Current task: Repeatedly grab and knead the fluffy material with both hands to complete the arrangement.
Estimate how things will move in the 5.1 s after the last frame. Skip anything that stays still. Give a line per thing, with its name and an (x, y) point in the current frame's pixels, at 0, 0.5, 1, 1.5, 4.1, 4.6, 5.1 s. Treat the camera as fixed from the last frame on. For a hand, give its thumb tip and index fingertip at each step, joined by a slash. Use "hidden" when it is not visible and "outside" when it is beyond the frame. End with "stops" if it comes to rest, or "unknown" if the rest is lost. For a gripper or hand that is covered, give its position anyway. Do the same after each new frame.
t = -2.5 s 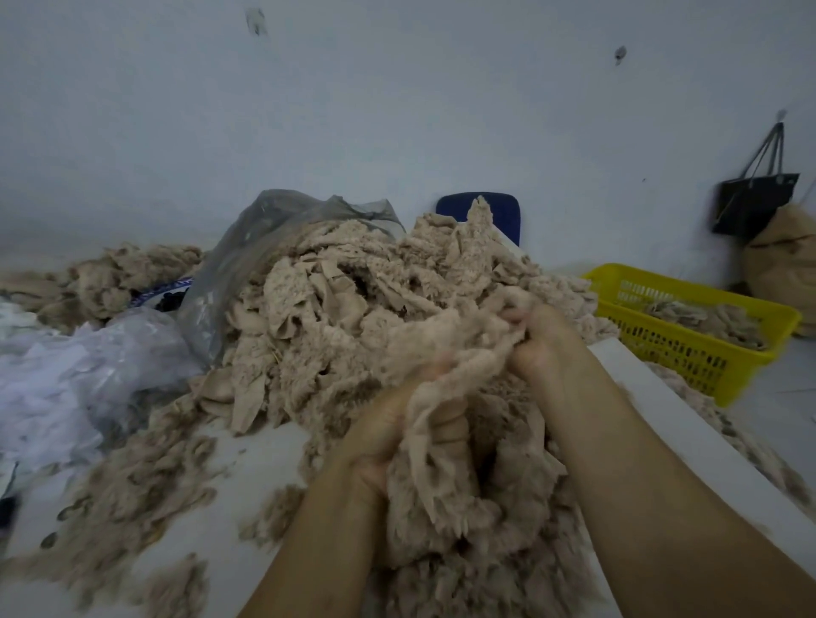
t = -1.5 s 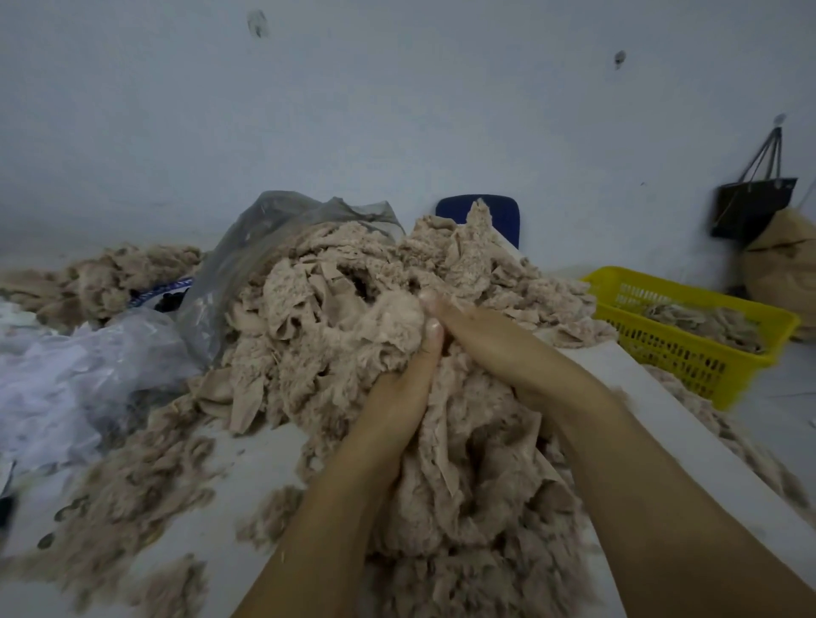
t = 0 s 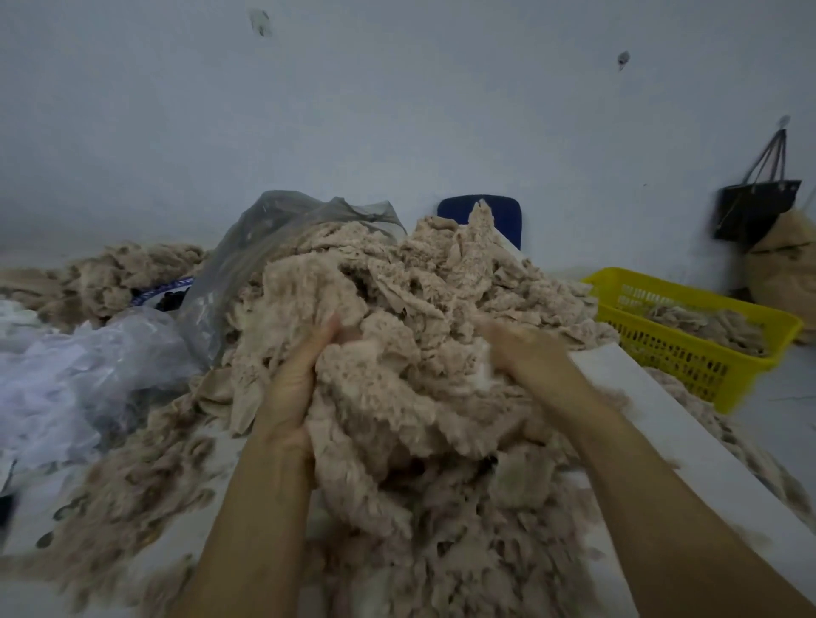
bunch of beige fluffy fabric strips: (376, 382) (352, 397) (330, 397) (440, 360) (302, 303) (395, 347) (438, 348)
left hand: (356, 315)/(379, 321) (282, 299)/(273, 344) (330, 280)/(366, 304) (505, 370)/(478, 414) (261, 183)/(277, 199) (400, 257)/(401, 274) (486, 292)/(489, 313)
right hand: (469, 310)/(483, 360) (520, 376)/(516, 362) (496, 314)/(475, 331) (458, 255)/(433, 276) (459, 394)/(461, 400) (485, 273)/(481, 296) (454, 227)/(446, 241)

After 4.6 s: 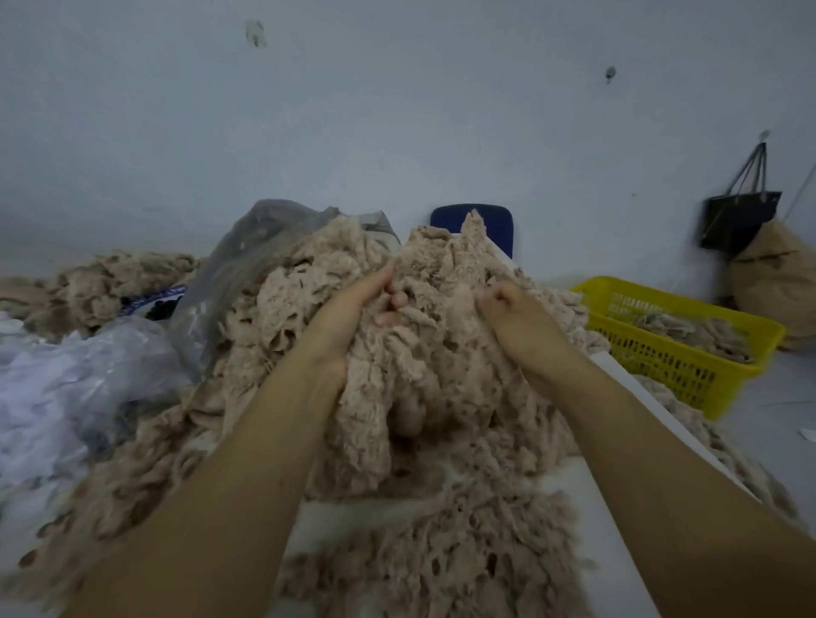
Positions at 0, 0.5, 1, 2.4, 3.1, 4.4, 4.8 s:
bunch of beige fluffy fabric strips: (389, 357) (431, 358) (378, 328) (445, 387) (596, 371) stops
bunch of beige fluffy fabric strips: hidden hidden hidden hidden (345, 366) (353, 344) (401, 354)
left hand: (394, 268)/(395, 285) (478, 303)/(481, 324) (365, 250)/(376, 263) (507, 334)/(494, 343) (361, 373)/(345, 371) (347, 325)/(344, 340) (439, 360)/(437, 412)
right hand: (477, 284)/(473, 306) (447, 239)/(439, 252) (469, 357)/(462, 359) (424, 351)/(417, 348) (432, 367)/(421, 377) (482, 312)/(460, 332) (435, 347)/(423, 380)

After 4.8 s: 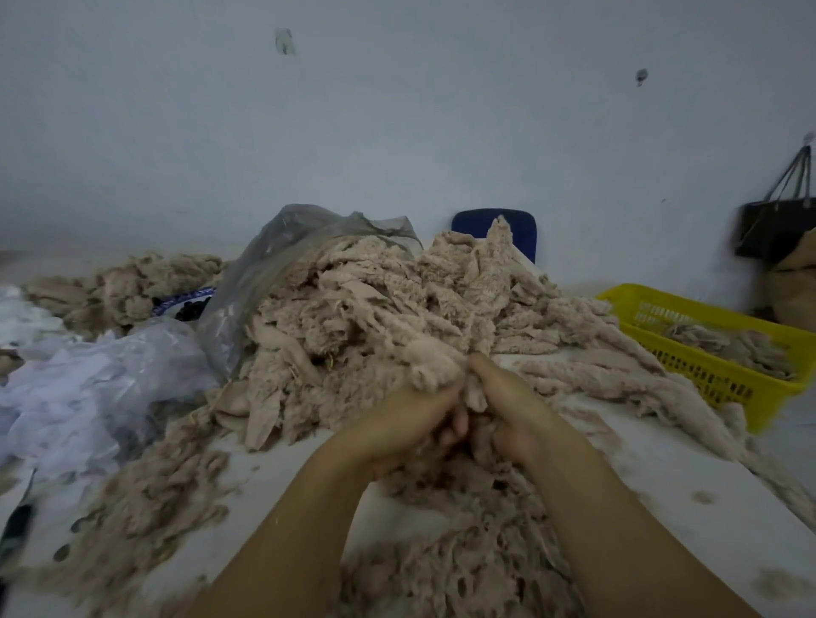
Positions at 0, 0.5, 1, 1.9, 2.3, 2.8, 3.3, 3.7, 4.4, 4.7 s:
bunch of beige fluffy fabric strips: (427, 363) (448, 378) (432, 373) (390, 391) (417, 420) (428, 357) (460, 371) (449, 377) (413, 367) (419, 371)
left hand: (467, 371)/(464, 425) (420, 336)/(437, 391) (322, 323)/(322, 329) (371, 335)/(380, 345) (355, 381)/(367, 396) (328, 395)/(329, 406) (445, 319)/(485, 345) (319, 345)/(309, 344) (376, 315)/(381, 305) (338, 326)/(345, 320)
right hand: (461, 357)/(449, 390) (496, 332)/(472, 358) (554, 341)/(550, 389) (415, 407)/(415, 408) (480, 365)/(500, 397) (557, 331)/(552, 325) (465, 356)/(453, 351) (592, 369)/(586, 370) (403, 386)/(417, 411) (528, 328)/(522, 363)

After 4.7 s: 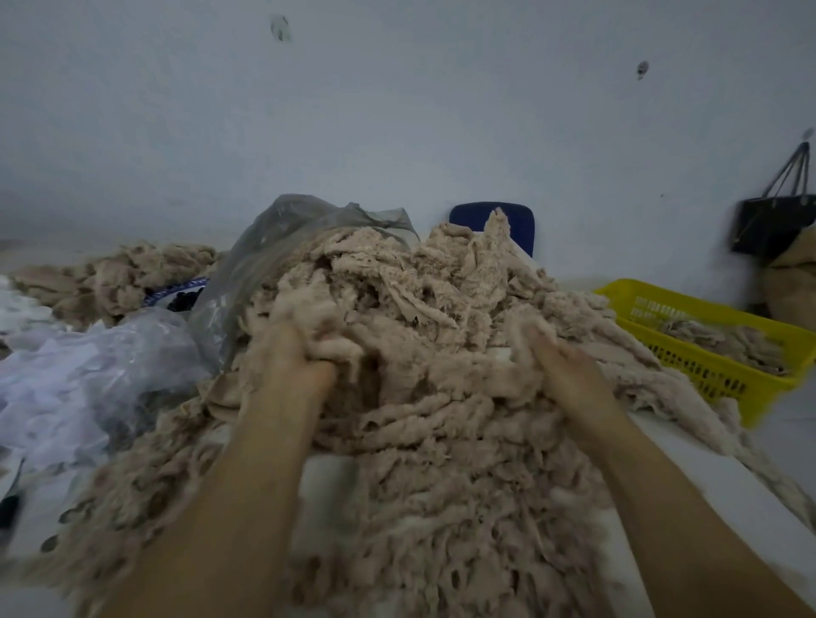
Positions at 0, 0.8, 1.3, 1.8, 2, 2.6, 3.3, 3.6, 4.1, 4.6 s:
bunch of beige fluffy fabric strips: (414, 363) (473, 362) (471, 353) (489, 342) (484, 334) (434, 367) (411, 347) (385, 340) (429, 317) (376, 320)
left hand: (332, 318)/(339, 311) (311, 300)/(367, 321) (368, 290)/(391, 319) (479, 341)/(454, 321) (537, 372)/(524, 328) (371, 293)/(403, 301) (329, 257)/(348, 294) (306, 258)/(318, 274) (406, 234)/(411, 243) (327, 259)/(290, 270)
right hand: (525, 320)/(518, 356) (541, 326)/(510, 334) (517, 302)/(506, 303) (503, 296)/(482, 303) (480, 281)/(464, 284) (541, 287)/(525, 306) (479, 338)/(472, 373) (571, 343)/(562, 381) (434, 340)/(421, 317) (572, 367)/(556, 385)

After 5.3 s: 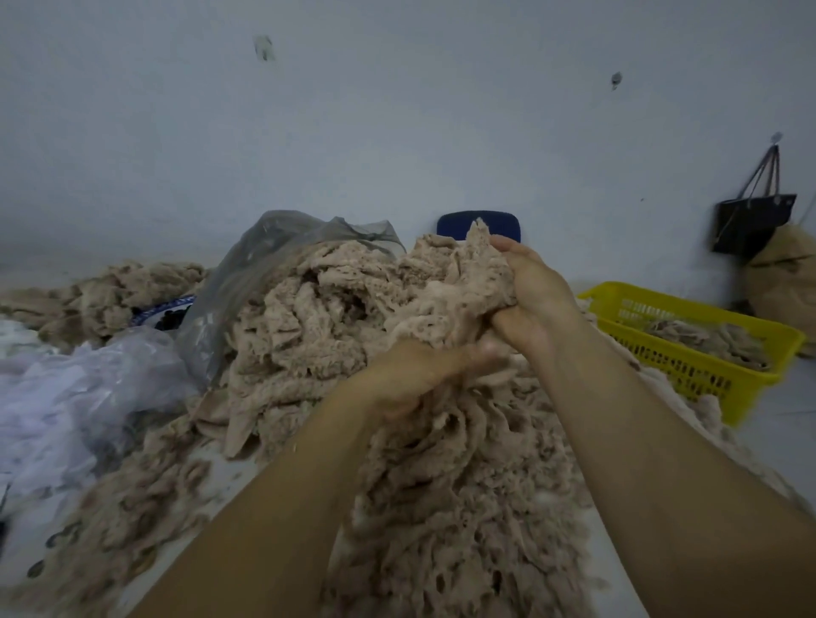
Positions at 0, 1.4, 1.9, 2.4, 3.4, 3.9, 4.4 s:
bunch of beige fluffy fabric strips: (446, 338) (364, 324) (352, 289) (384, 339) (344, 343) (391, 346) (390, 375)
left hand: (499, 344)/(484, 349) (326, 284)/(315, 267) unknown
right hand: (481, 256)/(484, 236) (419, 393)/(440, 329) (476, 370)/(476, 401) (519, 279)/(514, 261) (456, 400)/(440, 404) (507, 294)/(491, 312) (462, 345)/(486, 378)

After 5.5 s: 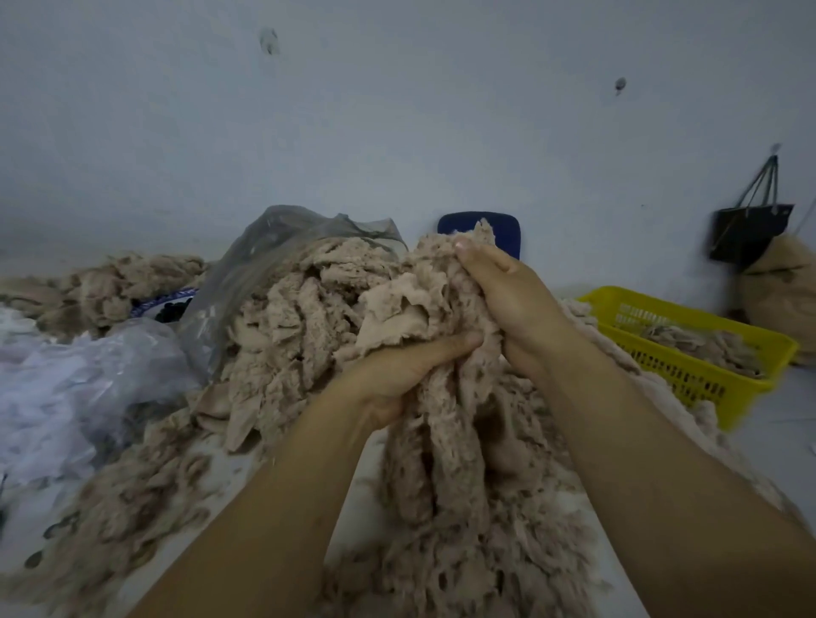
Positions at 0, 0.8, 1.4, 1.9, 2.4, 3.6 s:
bunch of beige fluffy fabric strips: (446, 363) (386, 373) (312, 346) (376, 311) (336, 350) (368, 354)
left hand: (480, 335)/(484, 330) (375, 295)/(390, 292) (274, 266)/(271, 270) (346, 227)/(336, 227) (324, 287)/(322, 279) (321, 270)/(332, 275)
right hand: (455, 247)/(438, 247) (403, 365)/(417, 390) (498, 360)/(519, 398) (430, 364)/(416, 341) (539, 321)/(514, 363) (445, 362)/(429, 357)

